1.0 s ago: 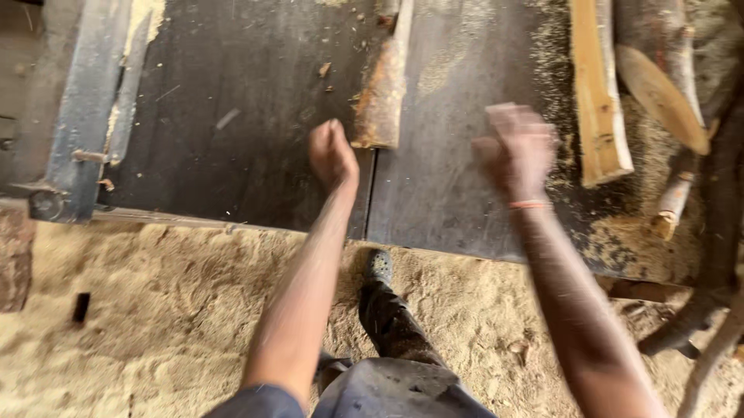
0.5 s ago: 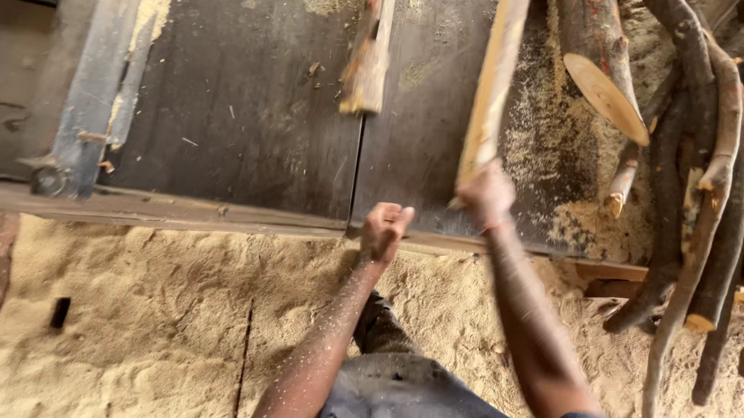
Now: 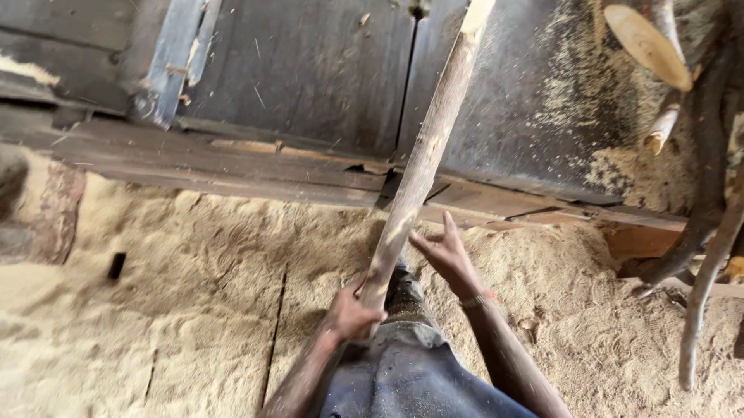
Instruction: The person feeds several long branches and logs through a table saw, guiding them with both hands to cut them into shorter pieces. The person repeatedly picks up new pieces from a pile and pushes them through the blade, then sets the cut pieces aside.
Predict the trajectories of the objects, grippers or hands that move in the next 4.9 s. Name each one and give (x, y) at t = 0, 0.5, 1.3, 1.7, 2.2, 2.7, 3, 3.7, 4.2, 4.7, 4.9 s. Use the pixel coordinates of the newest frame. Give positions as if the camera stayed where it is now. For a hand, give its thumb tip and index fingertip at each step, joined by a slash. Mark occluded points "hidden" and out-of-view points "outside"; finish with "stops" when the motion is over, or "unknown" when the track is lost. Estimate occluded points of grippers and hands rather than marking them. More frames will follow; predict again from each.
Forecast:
long split branch with bark: (428, 157) (388, 172) (398, 104) (401, 62) (400, 36) (400, 11) (401, 5) (405, 51) (412, 112) (408, 78) (410, 54)
left hand: (384, 315)/(370, 270) (346, 333)/(346, 308) (384, 260)/(355, 220) (390, 200)/(364, 163) (398, 130)/(369, 105) (402, 91)/(372, 62) (400, 81)/(368, 43) (403, 149)/(372, 114) (432, 252)/(393, 218) (421, 190)/(391, 164) (427, 164)/(394, 137)
right hand: (409, 242)/(443, 218) (359, 226)/(411, 195) (377, 149)/(414, 144) (381, 100)/(420, 89) (393, 127)/(395, 133) (392, 80)/(392, 83) (387, 63)/(393, 63) (415, 168)/(419, 164) (420, 222)/(418, 204) (412, 168)/(430, 156) (413, 143)/(427, 133)

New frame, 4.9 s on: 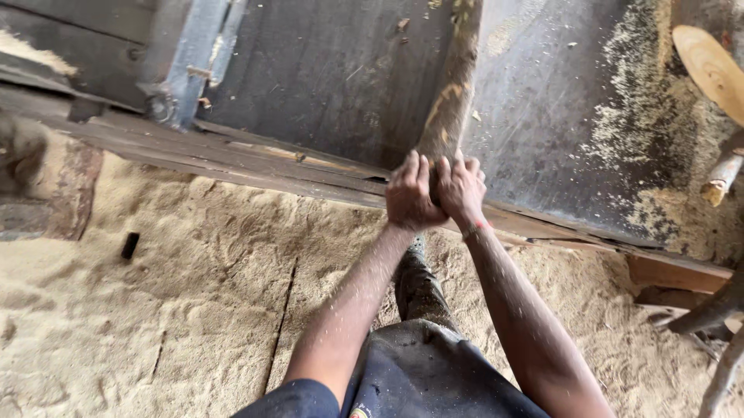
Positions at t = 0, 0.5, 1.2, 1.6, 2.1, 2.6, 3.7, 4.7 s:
long split branch with bark: (455, 81) (487, 38) outside outside hidden hidden hidden hidden
thick log with slanted cut end: (711, 64) (711, 64) (688, 18) (622, 38) (476, 174) (443, 142) (449, 93) (448, 115)
left hand: (455, 188)/(421, 155) (451, 119)/(429, 89) (419, 156)/(392, 131) (425, 159)/(404, 138) (483, 293)/(422, 237) (458, 256)/(398, 214) (464, 204)/(407, 173) (460, 232)/(408, 200)
right hand: (441, 160)/(456, 149) (487, 146)/(489, 140) (685, 106)/(710, 97) (549, 154)/(587, 134) (451, 348)/(476, 313) (421, 310)/(459, 264) (432, 246)/(439, 228) (424, 282)/(466, 244)

